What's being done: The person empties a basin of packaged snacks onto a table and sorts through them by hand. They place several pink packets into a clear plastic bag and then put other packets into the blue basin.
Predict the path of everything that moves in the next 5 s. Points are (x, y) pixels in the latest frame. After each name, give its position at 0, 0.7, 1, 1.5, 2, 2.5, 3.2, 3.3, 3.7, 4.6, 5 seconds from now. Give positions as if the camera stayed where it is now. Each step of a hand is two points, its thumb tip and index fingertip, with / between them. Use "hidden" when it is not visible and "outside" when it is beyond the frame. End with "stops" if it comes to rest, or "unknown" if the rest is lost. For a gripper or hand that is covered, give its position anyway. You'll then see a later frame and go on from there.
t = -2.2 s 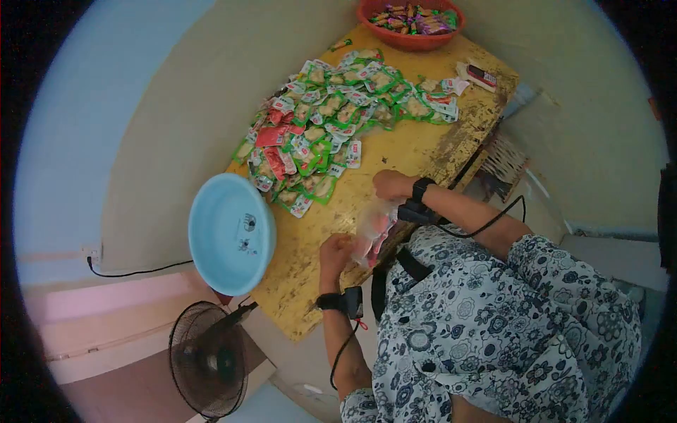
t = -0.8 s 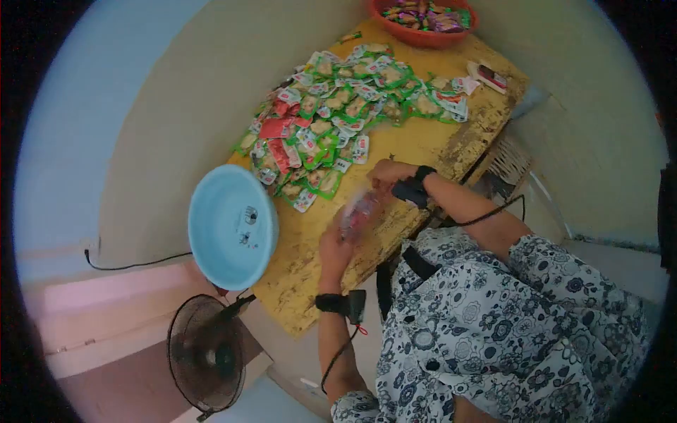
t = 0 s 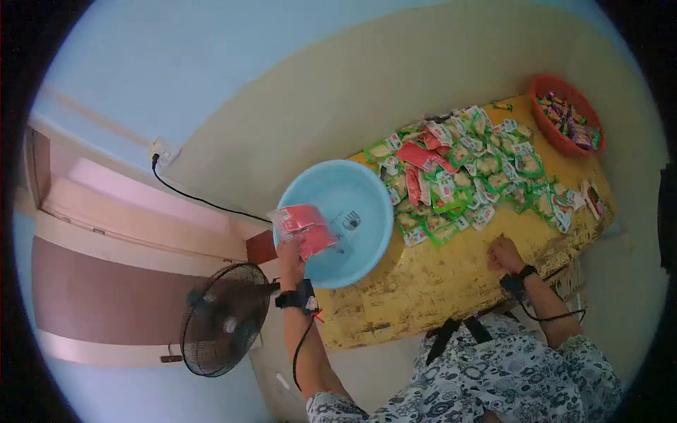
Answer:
clear bag of pink packets: (305, 229) (303, 229) (330, 224) stops
clear plastic bag: hidden hidden hidden hidden hidden (491, 296) (446, 262) (449, 265) (436, 282) (454, 282) (447, 283)
left hand: (301, 234)/(299, 228) (288, 233)/(271, 224) (317, 266)/(309, 258) (401, 293)/(399, 288) (433, 288)/(431, 282) (461, 290)/(462, 291) (424, 282)/(439, 282) (428, 285)/(443, 286) (395, 293)/(393, 290) (436, 293)/(435, 288) (418, 296)/(420, 288)
right hand: (491, 245)/(490, 252) (492, 245)/(496, 255) (491, 247)/(493, 255) (539, 267)/(534, 272) (521, 287)/(522, 291) (511, 283)/(511, 287) (485, 264)/(484, 262) (482, 263)/(479, 261) (465, 272)/(470, 277) (473, 273)/(476, 276) (467, 277)/(471, 276)

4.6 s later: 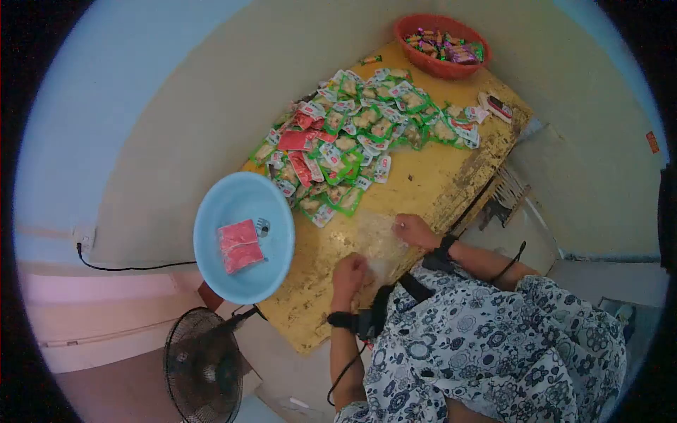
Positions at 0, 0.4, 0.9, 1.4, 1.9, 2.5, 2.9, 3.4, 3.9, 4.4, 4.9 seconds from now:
clear plastic bag: (379, 245) (370, 250) (357, 247) (339, 265) (358, 296) (359, 279) (359, 277) (365, 267) (367, 256) stops
pink snack packet: (300, 168) (300, 168) (300, 168) (300, 168) (300, 168) (300, 168) (304, 167) (370, 225) (380, 224) (385, 242) (377, 243)
left hand: (366, 264)/(362, 259) (348, 276)/(346, 267) (362, 249)/(366, 249) (340, 282)/(340, 281) (345, 288)/(347, 293) (353, 270)/(355, 273) (359, 269)/(361, 271) (362, 260)/(364, 257) (362, 258)/(363, 259) (363, 255)/(364, 254) (357, 254)/(362, 254)
right hand: (394, 229)/(399, 230) (389, 236)/(393, 232) (371, 253)/(367, 241) (347, 254)/(341, 247) (348, 288)/(353, 289) (316, 188)/(310, 175) (315, 177)/(309, 170) (390, 219)/(389, 220) (401, 222)/(402, 218) (399, 238)/(399, 233) (386, 235)/(389, 230)

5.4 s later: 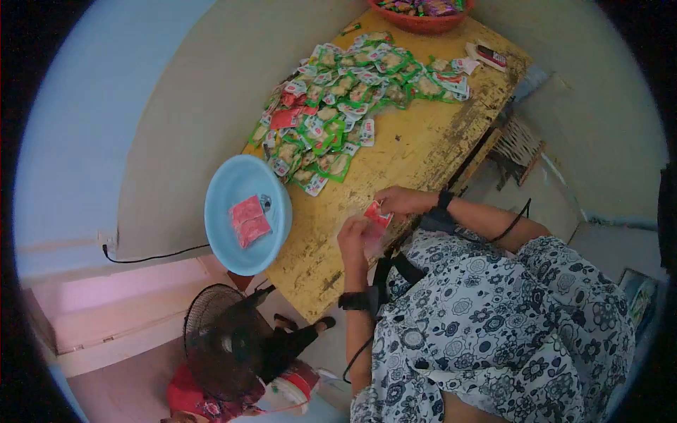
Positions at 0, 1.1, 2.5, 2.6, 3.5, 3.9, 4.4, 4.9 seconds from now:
clear plastic bag: (365, 229) (355, 223) (374, 232) (373, 230) (365, 233) (362, 234) (359, 233) (361, 215)
pink snack packet: (376, 220) (369, 215) (375, 235) (372, 234) (365, 234) (365, 235) (372, 237) (368, 219)
left hand: (364, 223)/(366, 222) (349, 231)/(352, 231) (355, 237)/(352, 238) (351, 234)/(350, 234) (347, 243)/(343, 237) (339, 256)/(336, 243) (324, 258)/(328, 254) (340, 245)/(340, 248)
right hand: (377, 213)/(379, 213) (377, 208)/(379, 205) (381, 221)/(381, 206) (379, 218)/(380, 203) (376, 218)/(378, 210) (376, 221)/(378, 211) (373, 208)/(379, 201) (375, 193)/(377, 183)

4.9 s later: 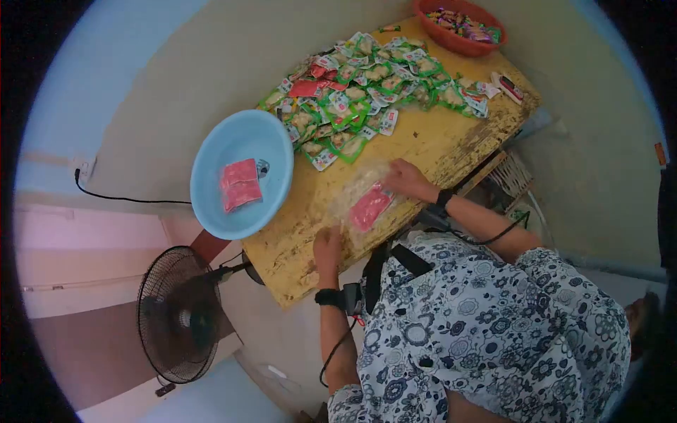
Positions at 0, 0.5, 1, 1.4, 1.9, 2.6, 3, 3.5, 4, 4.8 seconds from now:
clear plastic bag: (364, 202) (367, 213) (374, 213) (380, 214) (384, 226) (393, 221) (387, 219) (384, 219) (377, 208) (364, 209)
pink snack packet: (370, 207) (368, 218) (373, 219) (385, 225) (386, 233) (394, 235) (389, 232) (379, 226) (376, 221) (353, 226)
pink snack packet: (305, 89) (305, 89) (305, 89) (305, 89) (305, 89) (297, 80) (321, 100) (367, 198) (411, 161) (400, 186)
left hand: (336, 227)/(333, 231) (341, 225)/(339, 231) (357, 217)/(352, 204) (373, 226)/(376, 216) (368, 236)/(373, 225) (379, 240)/(383, 229) (377, 233)/(374, 223) (353, 194)/(343, 179) (372, 190)/(360, 188) (388, 204)/(387, 207)
right hand: (384, 183)/(387, 174) (389, 202)/(394, 194) (389, 199)/(394, 195) (381, 191)/(389, 190) (361, 133)/(363, 129) (316, 89)/(312, 77) (356, 90)/(347, 84) (403, 184)/(388, 170) (434, 158)/(435, 148) (420, 180)/(420, 170)

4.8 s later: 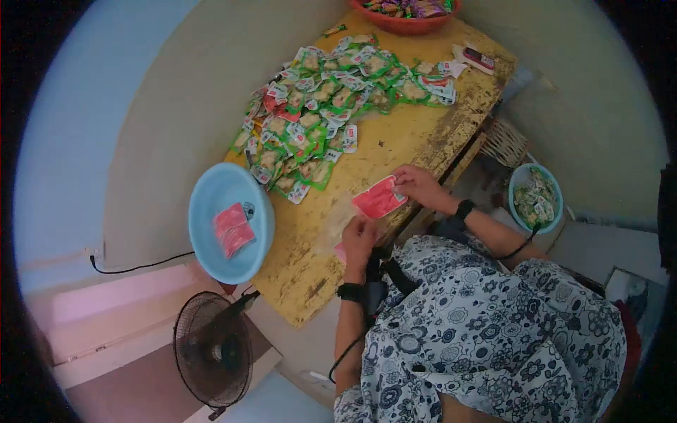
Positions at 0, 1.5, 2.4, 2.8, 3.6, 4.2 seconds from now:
clear plastic bag: (349, 233) (342, 220) (353, 230) (353, 229) (353, 226) (344, 233)
pink snack packet: (343, 252) (358, 230) (369, 238) (371, 236) (372, 233) (366, 244)
pink snack packet: (380, 198) (334, 215) (341, 226) (341, 222) (341, 220) (326, 227)
pink snack packet: (284, 113) (284, 113) (284, 113) (279, 115) (299, 128) (369, 207)
left hand: (371, 221)/(371, 224) (356, 229)/(348, 225) (366, 240)/(356, 236) (365, 238)/(356, 235) (363, 235)/(355, 229) (355, 223)/(357, 212)
right hand: (396, 190)/(393, 179) (361, 204)/(362, 200) (305, 108)/(298, 108) (301, 121)/(288, 115) (313, 120)/(311, 119) (393, 181)/(392, 185)

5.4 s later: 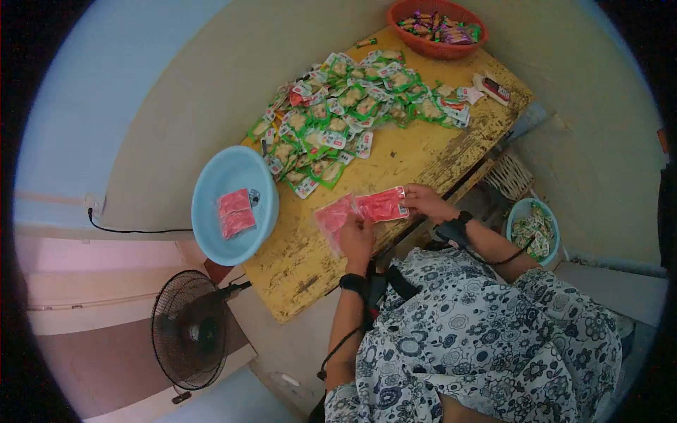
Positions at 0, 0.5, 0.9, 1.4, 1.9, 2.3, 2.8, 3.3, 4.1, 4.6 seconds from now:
clear plastic bag: (341, 222) (347, 222) (349, 223) (352, 226) (363, 233) (366, 235) (360, 228) (348, 223) (339, 219) (338, 223)
pink snack packet: (381, 205) (349, 214) (347, 214) (345, 219) (355, 226) (359, 229) (353, 222) (341, 218) (336, 214) (334, 216)
pink snack packet: (297, 98) (297, 98) (297, 98) (297, 98) (280, 87) (283, 87) (306, 119) (362, 153) (388, 212) (387, 215)
left hand: (369, 220)/(361, 220) (376, 217)/(370, 216) (379, 221)/(374, 222) (368, 231)/(368, 233) (375, 242)/(377, 238) (384, 246)/(383, 240) (372, 240)/(373, 236) (361, 231)/(362, 231) (363, 226)/(359, 228) (366, 226)/(361, 228)
right hand: (400, 200)/(396, 194) (372, 209)/(367, 207) (371, 201)/(369, 200) (353, 149)/(353, 149) (301, 95)/(290, 84) (293, 100)/(278, 85) (331, 121)/(320, 117) (384, 147)/(374, 141) (405, 210)/(404, 204) (404, 209)/(403, 208)

